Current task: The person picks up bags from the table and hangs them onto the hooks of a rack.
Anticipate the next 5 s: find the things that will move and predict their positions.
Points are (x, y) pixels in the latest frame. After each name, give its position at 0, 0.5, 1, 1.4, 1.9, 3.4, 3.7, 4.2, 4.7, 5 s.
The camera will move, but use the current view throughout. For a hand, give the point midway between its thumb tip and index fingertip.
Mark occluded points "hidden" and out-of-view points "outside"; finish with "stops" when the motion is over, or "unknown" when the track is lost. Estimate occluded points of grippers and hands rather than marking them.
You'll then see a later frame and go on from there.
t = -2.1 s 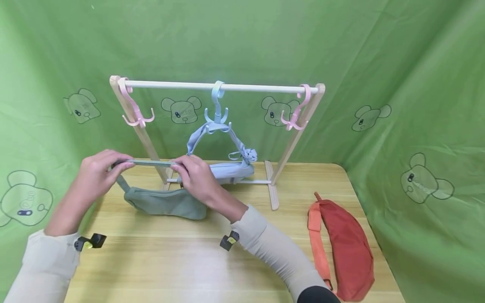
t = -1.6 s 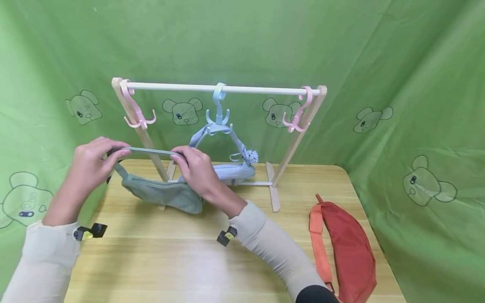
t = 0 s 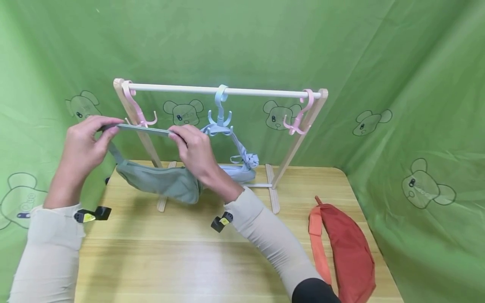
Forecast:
green shoulder bag: (160, 182) (159, 178) (158, 173) (158, 172) (160, 170) (161, 182) stops
left hand: (133, 125) (131, 118) (130, 114) (129, 111) (130, 111) (141, 129) (143, 132) (141, 138) (142, 145) (141, 150)
right hand: (183, 133) (183, 128) (183, 122) (183, 120) (183, 121) (185, 136) (184, 140) (183, 143) (184, 148) (185, 150)

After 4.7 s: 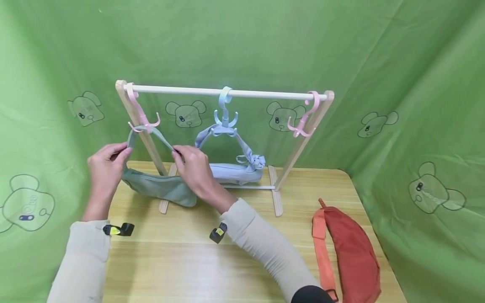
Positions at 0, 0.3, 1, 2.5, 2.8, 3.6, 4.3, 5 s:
left hand: (144, 146) (143, 152) (142, 159) (140, 167) (146, 171) (157, 181) (165, 185) (171, 190)
right hand: (186, 149) (187, 152) (189, 159) (207, 169) (212, 170) (229, 182) (245, 192) (258, 196)

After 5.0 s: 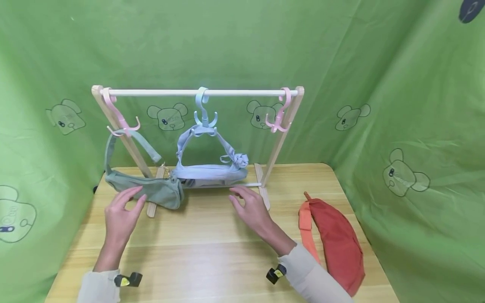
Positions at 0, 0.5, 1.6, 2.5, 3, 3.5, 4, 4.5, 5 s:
left hand: (157, 192) (162, 194) (183, 201) (199, 204) (207, 206) (217, 208) (225, 208) (236, 212) (241, 213)
right hand: (242, 193) (250, 195) (262, 209) (273, 215) (280, 218) (290, 219) (302, 220) (312, 224) (316, 226)

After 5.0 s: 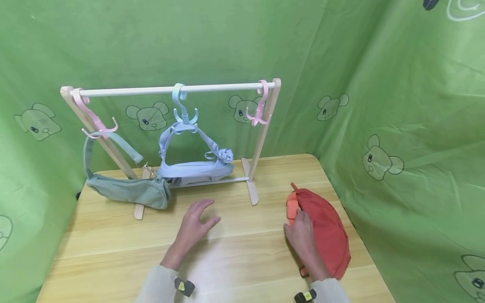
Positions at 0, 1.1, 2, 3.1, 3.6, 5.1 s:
red waist bag with orange strap: (326, 231) (325, 232) (324, 234) (315, 233) (309, 231) (289, 224)
left hand: (229, 209) (242, 211) (256, 217) (271, 223) (276, 225) (262, 229)
right hand: (303, 216) (302, 220) (295, 218) (285, 220) (281, 223) (277, 238)

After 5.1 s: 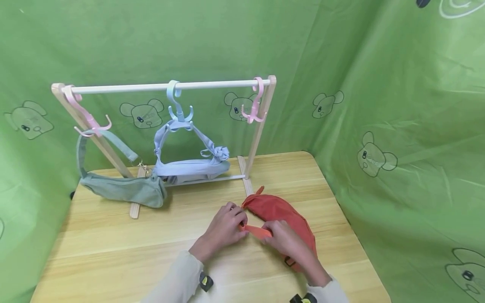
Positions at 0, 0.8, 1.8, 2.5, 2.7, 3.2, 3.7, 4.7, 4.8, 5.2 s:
red waist bag with orange strap: (285, 221) (280, 217) (266, 216) (262, 214) (260, 214) (259, 205) (258, 200) (256, 191) stops
left hand: (259, 226) (258, 226) (254, 216) (249, 205) (247, 201) (249, 191) (249, 184) (249, 165) (249, 163) (249, 157)
right hand: (273, 235) (276, 229) (283, 219) (284, 209) (284, 204) (283, 192) (284, 182) (287, 164) (288, 162) (289, 156)

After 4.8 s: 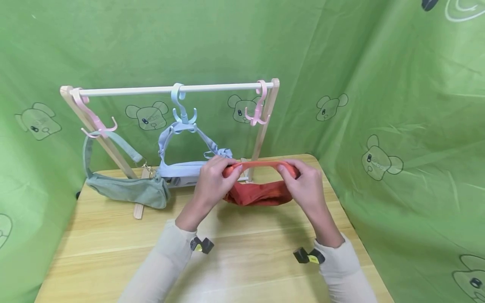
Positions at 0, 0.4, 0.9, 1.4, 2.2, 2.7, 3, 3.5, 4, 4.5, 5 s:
red waist bag with orange strap: (259, 194) (259, 190) (259, 186) (259, 183) (258, 174) (259, 170) (259, 168) (258, 162) (258, 160) stops
left hand: (252, 165) (252, 159) (251, 152) (253, 147) (255, 135) (255, 129) (255, 127) (254, 122) (253, 118) (251, 115) (250, 114)
right hand: (291, 164) (292, 158) (292, 152) (290, 146) (291, 134) (293, 126) (294, 123) (293, 115) (293, 111) (291, 109) (289, 108)

